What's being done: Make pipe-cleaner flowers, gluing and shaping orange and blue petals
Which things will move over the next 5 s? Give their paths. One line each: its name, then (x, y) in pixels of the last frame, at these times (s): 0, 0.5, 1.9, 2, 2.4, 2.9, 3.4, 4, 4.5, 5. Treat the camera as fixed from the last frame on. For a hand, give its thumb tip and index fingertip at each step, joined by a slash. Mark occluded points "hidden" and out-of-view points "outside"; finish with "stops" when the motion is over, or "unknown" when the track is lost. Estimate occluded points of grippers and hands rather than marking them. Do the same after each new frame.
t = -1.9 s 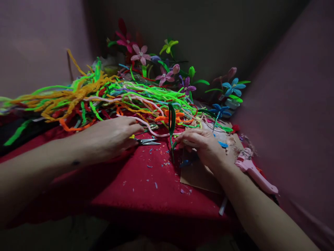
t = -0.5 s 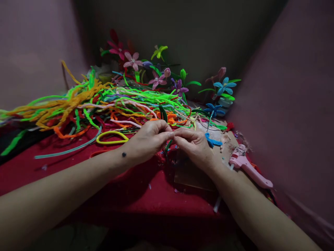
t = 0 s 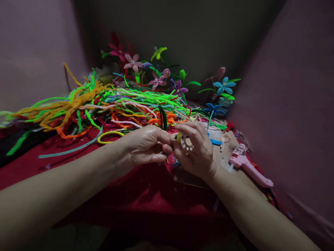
orange pipe-cleaner flower: (170, 119) (170, 119) (156, 101) (155, 99) (158, 105) (165, 105) (172, 110) (170, 112) (184, 107) (180, 120)
dark green pipe-cleaner leaf: (163, 118) (163, 118) (136, 114) (137, 114) (152, 119) (152, 114) (162, 114) (165, 148) (160, 138) hidden
yellow tape roll: (186, 144) hidden (215, 161) stops
left hand: (175, 146)/(174, 143) (168, 135)/(158, 144) (167, 133)/(158, 142) (165, 134)/(162, 140) (171, 142)/(166, 148) (172, 136)/(172, 137) (174, 133)/(165, 130) (171, 138)/(175, 134) (164, 126)/(166, 123) (165, 123)/(156, 138)
right hand: (178, 142)/(173, 131) (195, 141)/(194, 144) (164, 148)/(155, 153) (166, 152)/(151, 157) (163, 155)/(154, 159) (163, 145)/(155, 146) (165, 140)/(157, 147) (167, 135)/(157, 153) (175, 132)/(168, 133) (180, 133)/(175, 129)

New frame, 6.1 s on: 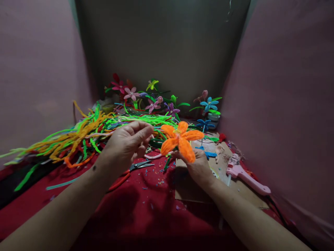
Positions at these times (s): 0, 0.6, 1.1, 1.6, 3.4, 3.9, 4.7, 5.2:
orange pipe-cleaner flower: (180, 139) (185, 129) (183, 131) (185, 125) (191, 119) stops
dark green pipe-cleaner leaf: hidden (168, 144) (170, 148) (161, 140) hidden hidden hidden hidden
left hand: (155, 129)/(152, 131) (161, 138)/(157, 152) (166, 150)/(167, 159) (148, 140)/(166, 151) (193, 135)/(191, 137) (144, 138)/(143, 141) (140, 152)/(144, 148) (142, 148)/(141, 149)
right hand: (175, 152)/(173, 153) (175, 149)/(173, 154) (174, 153)/(172, 156) (177, 149)/(172, 151) (215, 124)/(206, 132) (192, 128)/(190, 133) (189, 139)/(189, 141) (202, 127)/(200, 131)

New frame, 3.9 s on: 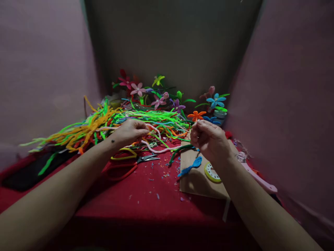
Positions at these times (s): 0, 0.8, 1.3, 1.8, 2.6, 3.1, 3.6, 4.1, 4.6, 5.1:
blue pipe-cleaner petal: hidden hidden (198, 144) (198, 144) (201, 145) (200, 140) (203, 138) (203, 138) (202, 132) (205, 125)
left hand: (151, 133)/(150, 135) (146, 145)/(150, 143) (148, 142)/(147, 143) (149, 144)/(150, 144) stops
right hand: (198, 123)/(196, 128) (194, 135)/(194, 136) (208, 123)/(206, 126) (215, 120)/(211, 125) (205, 146)/(204, 141) (207, 139)/(202, 139) (211, 138)/(202, 136) (212, 139)/(202, 136) (209, 129)/(206, 126) (214, 123)/(215, 120)

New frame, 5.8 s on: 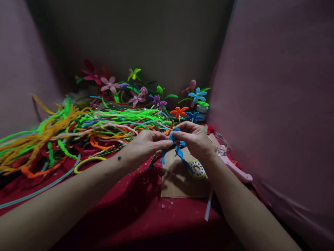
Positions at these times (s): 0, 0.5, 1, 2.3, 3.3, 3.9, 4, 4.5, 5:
blue pipe-cleaner petal: (172, 138) (168, 141) (184, 125) (211, 127) hidden (159, 147) (159, 146) (148, 138) (125, 133)
pink hot glue gun: (229, 163) (229, 163) (229, 163) (229, 163) (221, 158) (229, 154) (236, 152) (225, 145) (170, 136)
left hand: (174, 143)/(172, 149) (173, 149)/(168, 155) (176, 133)/(174, 140) (197, 157)/(193, 156) unknown
right hand: (174, 134)/(176, 131) (186, 121)/(182, 126) (188, 122)/(189, 127) (215, 113)/(209, 115) (227, 159)/(224, 149) (229, 163)/(234, 148) (233, 163)/(239, 147) (216, 155)/(206, 143) (162, 144)/(159, 150)

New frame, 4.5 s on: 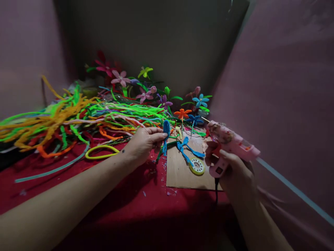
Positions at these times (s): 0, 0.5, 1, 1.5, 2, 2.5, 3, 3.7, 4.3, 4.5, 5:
blue pipe-cleaner petal: (166, 131) (144, 125) (150, 131) stops
pink hot glue gun: (228, 143) (177, 131) (179, 135) (178, 136) (176, 137) (177, 137) (178, 137) (179, 138) (180, 139) (177, 138) (180, 138)
left hand: (169, 136)/(166, 137) (147, 129)/(145, 132) (154, 135)/(150, 139) (154, 135)/(151, 141) (153, 134)/(152, 138) (154, 135)/(151, 140) (153, 134)/(150, 140) (151, 132)/(145, 141) stops
right hand: (221, 150)/(213, 140) (176, 138)/(172, 142) (176, 143)/(173, 148) (176, 144)/(174, 152) (175, 145)/(173, 149) (176, 145)/(172, 147) (174, 146)/(170, 142) (176, 148)/(172, 139) (176, 148)/(171, 141) (173, 146)/(169, 137) (177, 148)/(177, 153)

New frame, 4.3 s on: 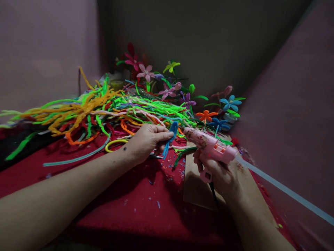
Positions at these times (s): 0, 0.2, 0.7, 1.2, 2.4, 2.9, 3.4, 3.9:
left hand: (175, 135)/(168, 144) (175, 134)/(167, 143) (174, 135)/(167, 144) (174, 134)/(167, 143) (173, 131)/(167, 140) stops
right hand: (202, 157)/(196, 148) (201, 155)/(194, 143) (203, 158)/(203, 163) (203, 158)/(200, 161) (198, 160)/(196, 161) (200, 159)/(204, 169) (196, 158)/(186, 149) (196, 159)/(186, 137)

